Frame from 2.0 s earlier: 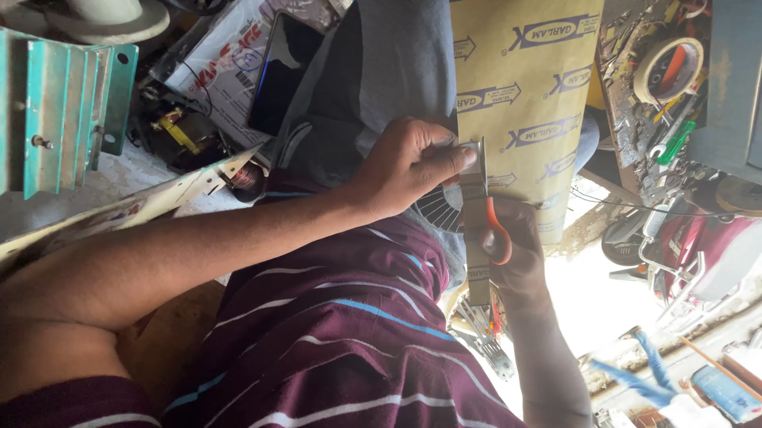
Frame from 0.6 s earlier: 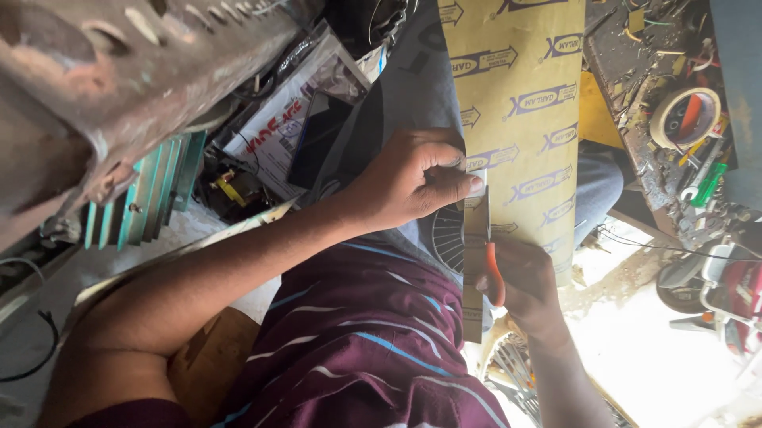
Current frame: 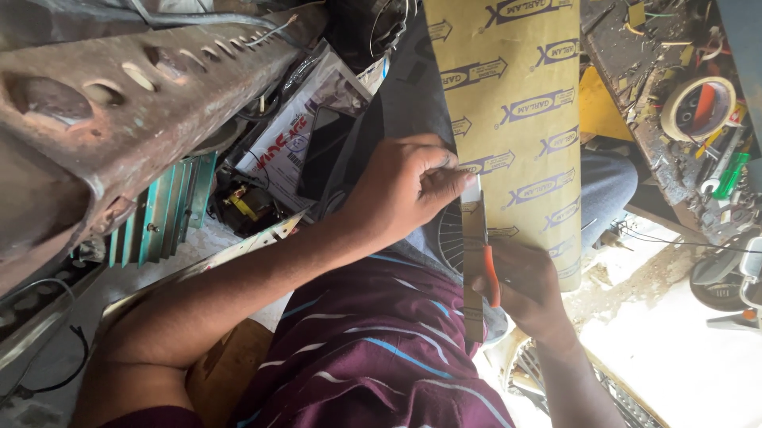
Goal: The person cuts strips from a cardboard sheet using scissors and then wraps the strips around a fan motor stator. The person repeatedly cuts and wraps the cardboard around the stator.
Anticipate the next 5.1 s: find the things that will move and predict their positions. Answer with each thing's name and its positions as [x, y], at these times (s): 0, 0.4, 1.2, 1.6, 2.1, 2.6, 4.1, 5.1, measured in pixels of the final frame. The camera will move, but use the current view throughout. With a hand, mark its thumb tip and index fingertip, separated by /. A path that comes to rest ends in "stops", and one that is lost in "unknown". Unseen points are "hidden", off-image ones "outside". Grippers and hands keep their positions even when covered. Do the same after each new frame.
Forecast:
printed tan cardboard sheet: [514, 113] [518, 112] [511, 111] [517, 111] [504, 110] [498, 109] [478, 101] [455, 101]
orange-handled scissors: [488, 253] [487, 253] [482, 248] [488, 250] [494, 253] [497, 248] [495, 238] [498, 228]
small white square piece: [470, 189] [471, 186] [460, 171] [469, 170] [460, 168] [461, 164] [457, 172] [456, 180]
narrow tan cardboard strip: [474, 303] [472, 300] [472, 300] [474, 302] [486, 308] [485, 302] [496, 309] [505, 307]
left hand: [468, 183]/[461, 173] [469, 170]/[463, 178] [463, 178]/[442, 121] [473, 176]/[450, 94] [462, 176]/[440, 120] [465, 174]/[449, 121] [459, 182]/[446, 135] [459, 189]/[460, 150]
right hand: [479, 286]/[473, 259] [474, 284]/[475, 263] [470, 280]/[469, 253] [476, 279]/[473, 254] [486, 277]/[475, 259] [492, 275]/[475, 249] [499, 264]/[484, 247] [496, 258]/[487, 245]

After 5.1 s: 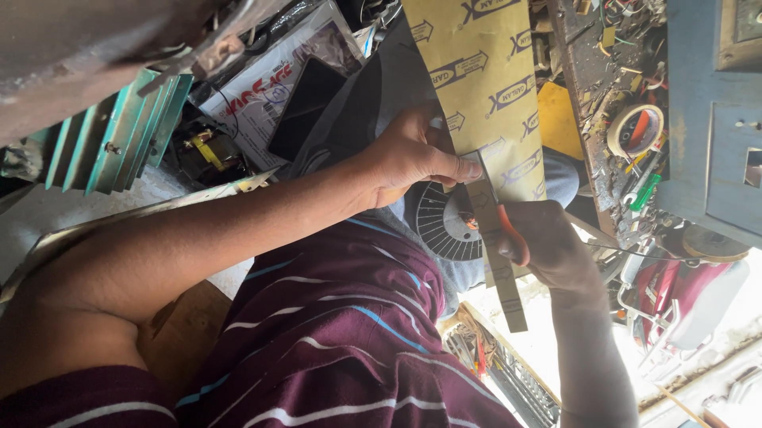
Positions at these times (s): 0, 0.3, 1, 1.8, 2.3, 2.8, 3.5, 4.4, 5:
printed tan cardboard sheet: [483, 77] [471, 76] [470, 68] [526, 80] [574, 133] [525, 88] [541, 76] [559, 163] [572, 177]
orange-handled scissors: [505, 216] [503, 215] [490, 233] [611, 372] [478, 288] [482, 286] [488, 300] hidden hidden
small white square piece: [472, 162] [466, 161] [446, 126] [487, 170] [526, 179] [501, 143] [497, 113] [513, 199] [530, 202]
narrow tan cardboard strip: [507, 295] [509, 288] [493, 305] [549, 293] [581, 285] [571, 233] [574, 217] [573, 307] [575, 281]
left hand: [475, 172]/[477, 131] [472, 175]/[474, 148] [452, 136]/[448, 95] [492, 173]/[501, 149] [527, 181]/[541, 167] [507, 139]/[509, 136] [496, 108]/[502, 108] [518, 201]/[520, 192] [533, 202]/[541, 192]
right hand: [498, 247]/[486, 232] [494, 243]/[485, 225] [481, 259]/[480, 237] [585, 356]/[606, 354] [463, 281]/[473, 282] [462, 289]/[462, 287] [510, 292]/[512, 283] [568, 306]/[591, 309] [571, 293]/[598, 306]

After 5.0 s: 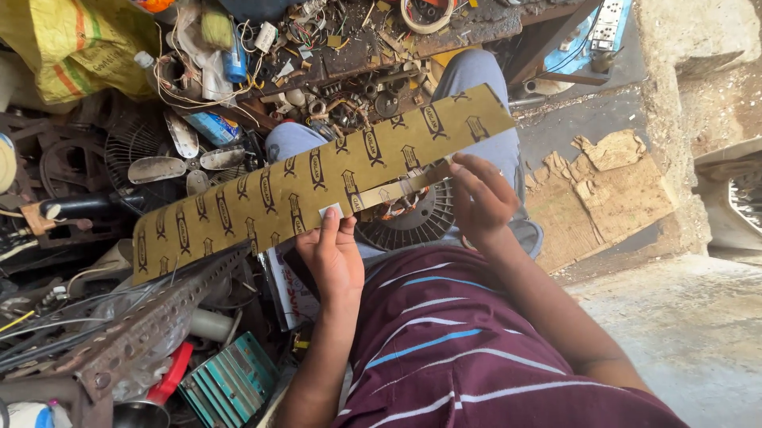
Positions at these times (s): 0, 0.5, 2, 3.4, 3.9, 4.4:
printed tan cardboard sheet: [321, 181] [337, 160] [353, 156] [350, 154] [345, 142] [345, 151]
small white square piece: [331, 212] [319, 208] hidden [370, 206] [360, 188] [360, 192]
narrow tan cardboard strip: [429, 176] [407, 185] [407, 188] [404, 189] [400, 200] [398, 204]
left hand: [330, 211]/[327, 202] [311, 207]/[309, 200] [386, 200]/[383, 199] [391, 214]/[396, 214] [399, 221]/[406, 216] [407, 215]/[410, 210]
right hand: [454, 173]/[455, 165] [424, 183]/[436, 171] [416, 193]/[422, 177] [421, 194]/[424, 192] [418, 210]/[416, 208] [418, 227]/[413, 218]

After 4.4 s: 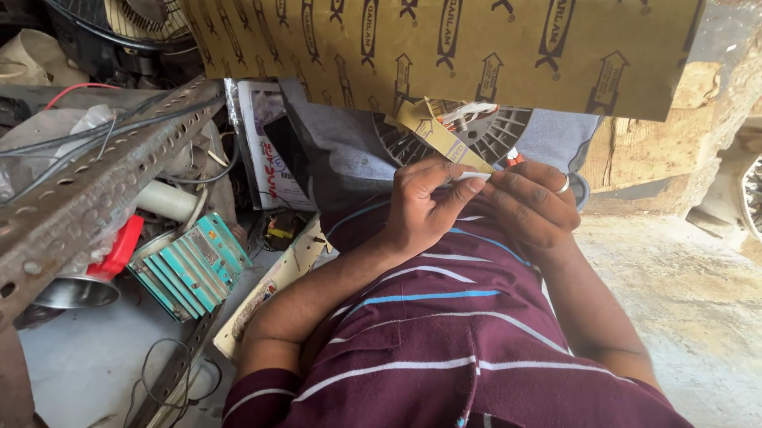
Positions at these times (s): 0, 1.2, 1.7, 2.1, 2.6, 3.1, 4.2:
printed tan cardboard sheet: [411, 48] [432, 46] [437, 48] [423, 37] [421, 44] [421, 51] [438, 45]
orange-handled scissors: [513, 158] hidden hidden [512, 185] [507, 189] [511, 219] [474, 193]
small white square piece: [474, 176] [590, 158] [590, 158] [590, 158] hidden hidden hidden
narrow tan cardboard strip: [467, 156] [478, 161] [483, 165] [526, 163] [537, 147] [545, 133] [546, 135]
left hand: [481, 181]/[482, 169] [465, 166]/[468, 172] [486, 172]/[480, 178] [483, 155]/[482, 168] [487, 144]/[496, 128] [487, 137]/[494, 120] [484, 140]/[476, 163]
right hand: [479, 191]/[483, 183] [496, 187]/[502, 186] [503, 181]/[508, 184] [520, 198]/[528, 184] [516, 213]/[518, 196] [500, 246]/[494, 213] [458, 214]/[458, 189]

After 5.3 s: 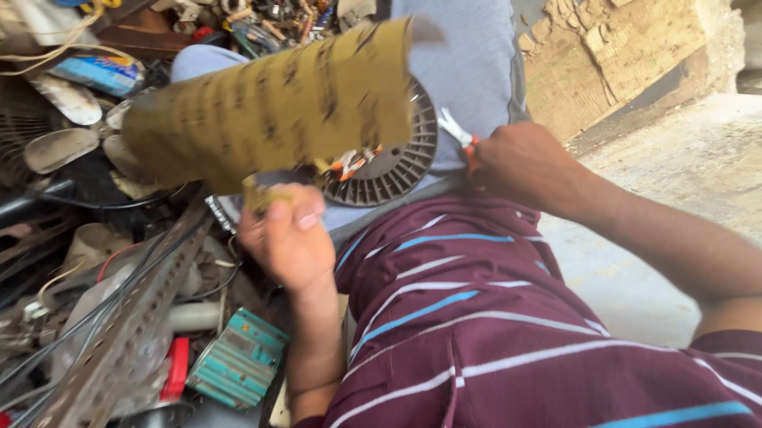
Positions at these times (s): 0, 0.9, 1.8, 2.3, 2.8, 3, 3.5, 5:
printed tan cardboard sheet: [274, 109] [267, 117] [269, 109] [274, 114] [281, 106] [189, 73] outside [403, 79]
orange-handled scissors: [468, 143] [447, 127] [447, 127] [447, 127] [447, 127] [447, 127] hidden hidden
left hand: [275, 207]/[283, 200] [260, 222]/[265, 211] [266, 212]/[272, 206] [280, 214]/[268, 190] [282, 187]/[280, 180] [226, 141]/[209, 138] [452, 159]/[436, 162] [410, 155]/[418, 147]
right hand: [467, 157]/[496, 169] outside [311, 76]/[312, 74] [311, 57]/[311, 61] outside outside outside [460, 143]/[455, 130]

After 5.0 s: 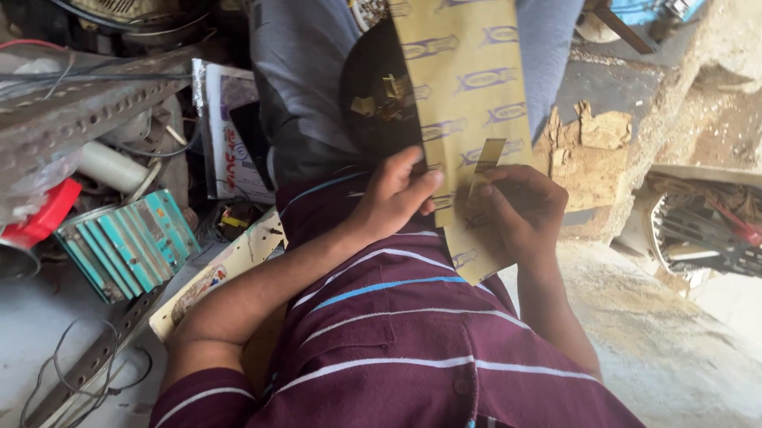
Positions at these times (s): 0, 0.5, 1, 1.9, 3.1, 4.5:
printed tan cardboard sheet: [467, 107] [538, 95] stops
narrow tan cardboard strip: [486, 164] [502, 137] [467, 135] [462, 98] [452, 83] [483, 125]
left hand: [441, 174]/[448, 171] [461, 178]/[465, 162] [434, 180]/[425, 171] [448, 115]/[471, 101] [449, 86]/[446, 60] [489, 152]/[487, 141]
right hand: [489, 189]/[490, 177] [505, 165]/[505, 121] [464, 135]/[478, 128] [458, 115]/[473, 100] [459, 102]/[472, 91] [494, 149]/[499, 114]

